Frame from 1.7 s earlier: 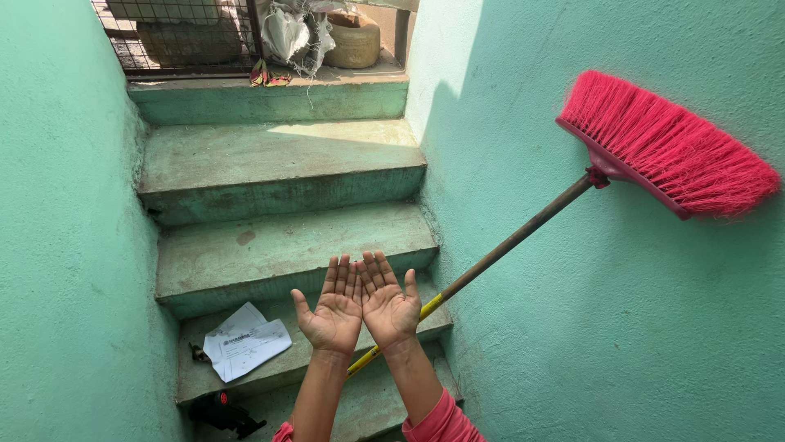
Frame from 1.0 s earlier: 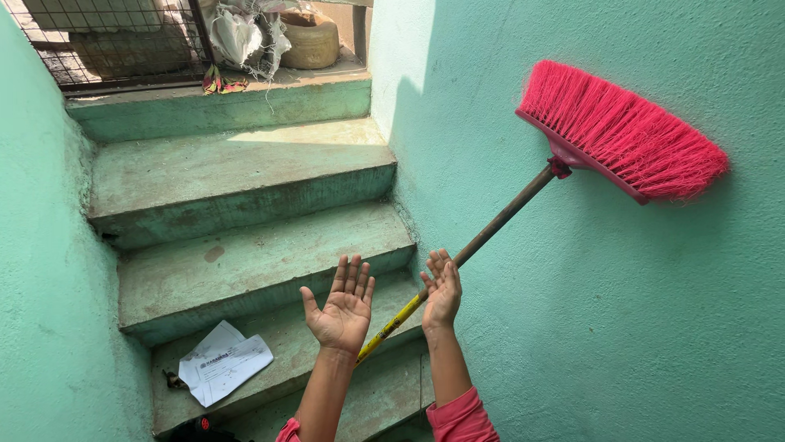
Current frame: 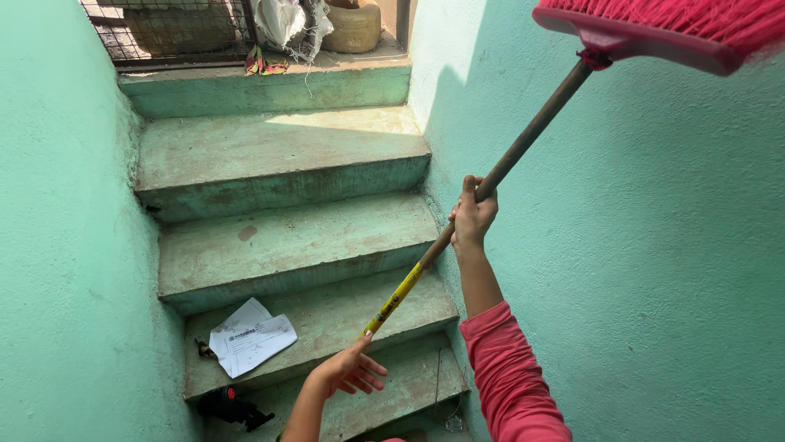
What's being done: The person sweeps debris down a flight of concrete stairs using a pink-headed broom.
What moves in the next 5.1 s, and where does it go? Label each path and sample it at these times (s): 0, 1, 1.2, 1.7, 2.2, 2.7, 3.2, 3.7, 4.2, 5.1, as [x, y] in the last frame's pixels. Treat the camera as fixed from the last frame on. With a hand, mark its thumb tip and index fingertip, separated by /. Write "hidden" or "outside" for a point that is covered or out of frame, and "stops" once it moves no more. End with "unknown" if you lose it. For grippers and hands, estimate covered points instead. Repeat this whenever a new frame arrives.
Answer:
pink broom with yellow handle: [488, 187] [367, 194] [328, 183] outside outside outside outside [308, 64] [180, 61] outside
left hand: [370, 334]/[382, 375] [276, 335]/[291, 319] [195, 247]/[227, 263] outside/[302, 21] outside outside outside unknown
right hand: [468, 177]/[470, 183] [388, 148]/[402, 133] [374, 157]/[369, 151] [315, 106]/[314, 78] [349, 14]/outside [338, 1]/outside [339, 1]/outside outside [237, 13]/outside [191, 14]/outside

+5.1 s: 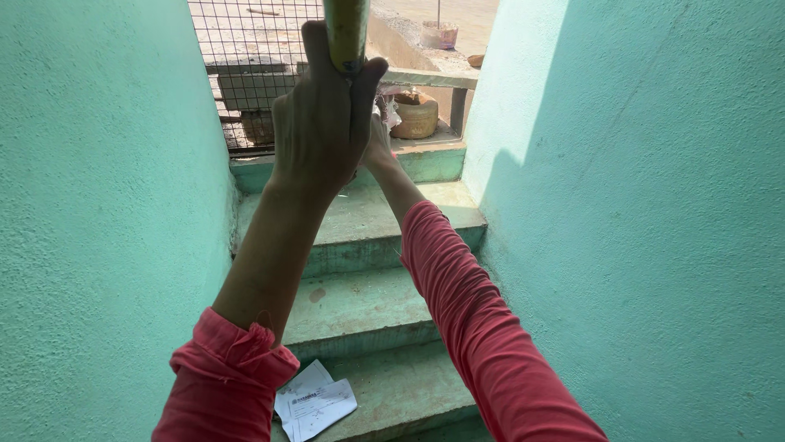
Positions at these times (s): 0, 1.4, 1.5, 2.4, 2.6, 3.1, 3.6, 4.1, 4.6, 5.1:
pink broom with yellow handle: [347, 49] [302, 76] [278, 60] [276, 57] [293, 106] [294, 67] [388, 53] [401, 177] [397, 74] [376, 62]
crumpled red and yellow scrap: [374, 148] [374, 148] [374, 148] [374, 148] [374, 148] [374, 148] [374, 148] [374, 148] [374, 148] [361, 237]
left hand: [385, 68]/[335, 27] [315, 83]/[266, 51] [305, 76]/[260, 46] [293, 74]/[262, 48] [262, 55]/[247, 40] [325, 84]/[280, 50] [413, 66]/[378, 27] unknown
right hand: [335, 119]/[344, 107] [271, 116]/[279, 103] [269, 120]/[279, 109] [274, 117]/[288, 129] [295, 114]/[305, 123] [280, 116]/[290, 108] [375, 109]/[388, 115] [389, 123]/[403, 118] [335, 154]/[338, 139] [322, 136]/[325, 132]

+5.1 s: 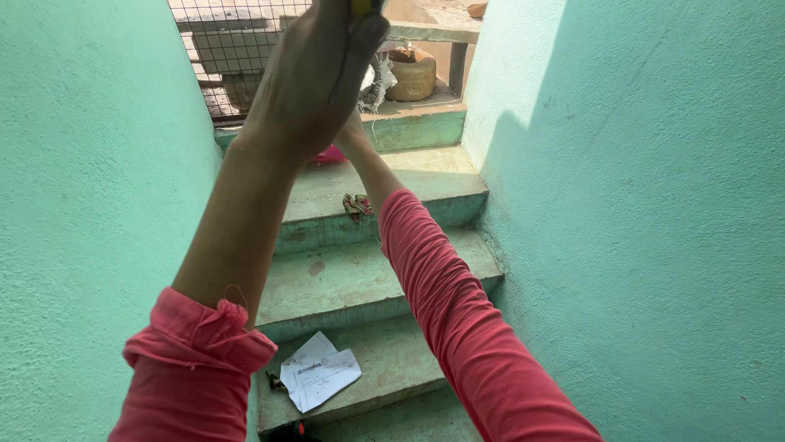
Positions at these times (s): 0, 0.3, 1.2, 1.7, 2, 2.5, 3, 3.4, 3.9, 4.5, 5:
pink broom with yellow handle: [364, 10] [314, 84] [309, 19] outside [267, 111] outside outside outside outside outside [267, 110]
crumpled red and yellow scrap: [357, 206] [363, 240] hidden hidden hidden hidden hidden hidden hidden hidden hidden
left hand: outside outside [303, 36]/[290, 11] [278, 14]/outside outside outside [295, 17]/outside outside outside outside outside
right hand: [310, 98]/[313, 92] [294, 93]/[305, 101] [259, 119]/[269, 100] [259, 107]/[269, 101] [245, 119]/[261, 130] [257, 120]/[267, 117] [255, 123]/[264, 99] [261, 106]/[278, 84] [256, 112]/[270, 91] [242, 100]/[256, 108] [247, 102]/[263, 124]

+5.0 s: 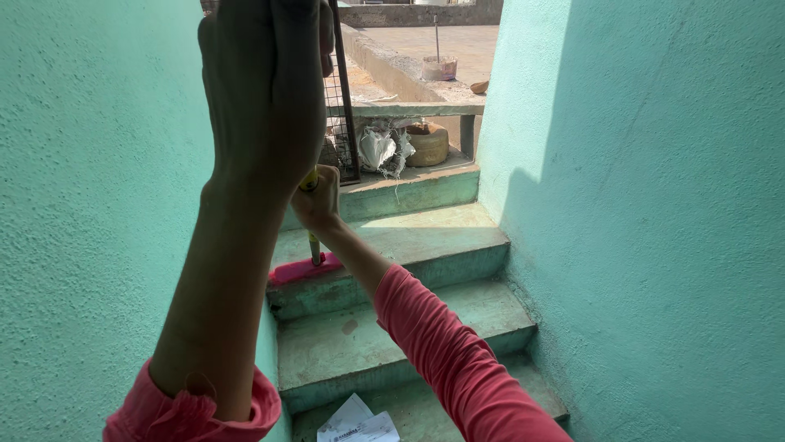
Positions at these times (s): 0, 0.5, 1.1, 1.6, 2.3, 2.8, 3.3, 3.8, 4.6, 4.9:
pink broom with yellow handle: [308, 180] [321, 127] [323, 110] [291, 168] [291, 144] [406, 136] [445, 128] [406, 148] [442, 160] [541, 109]
left hand: [303, 16]/[313, 20] [325, 154]/[334, 142] [330, 128]/[318, 110] outside unknown
right hand: [289, 174]/[302, 191] [307, 198]/[315, 194] [297, 193]/[305, 181] [268, 174]/[288, 194] [264, 163]/[288, 190] [344, 196]/[349, 177] [370, 188]/[378, 188] [378, 150]/[386, 174] [407, 151]/[406, 164] [419, 176]/[421, 170]

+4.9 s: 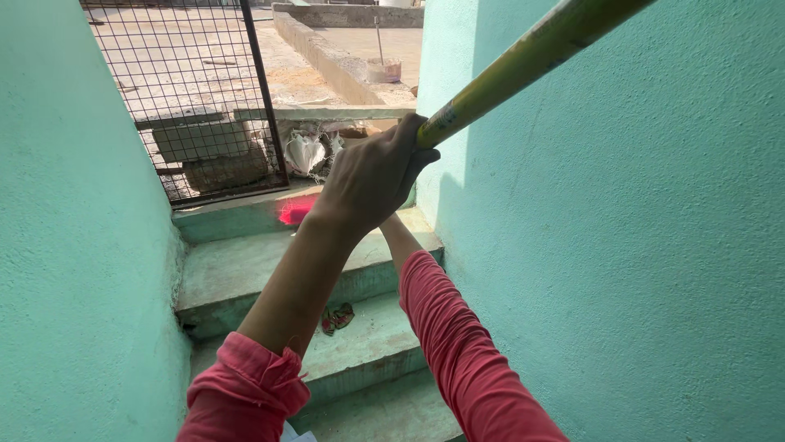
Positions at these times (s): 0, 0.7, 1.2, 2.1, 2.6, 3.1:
pink broom with yellow handle: [442, 125] [469, 95] [413, 159] [429, 229] [569, 135] [547, 170]
left hand: [437, 151]/[418, 136] [476, 124]/[450, 106] outside/[481, 10] [593, 23]/[559, 10] [566, 156]/[552, 140] [547, 181]/[533, 164]
right hand: [339, 189]/[342, 182] [375, 179]/[378, 162] [386, 162]/[388, 181] [414, 163]/[427, 151] [441, 185]/[450, 171] [437, 193]/[443, 184]

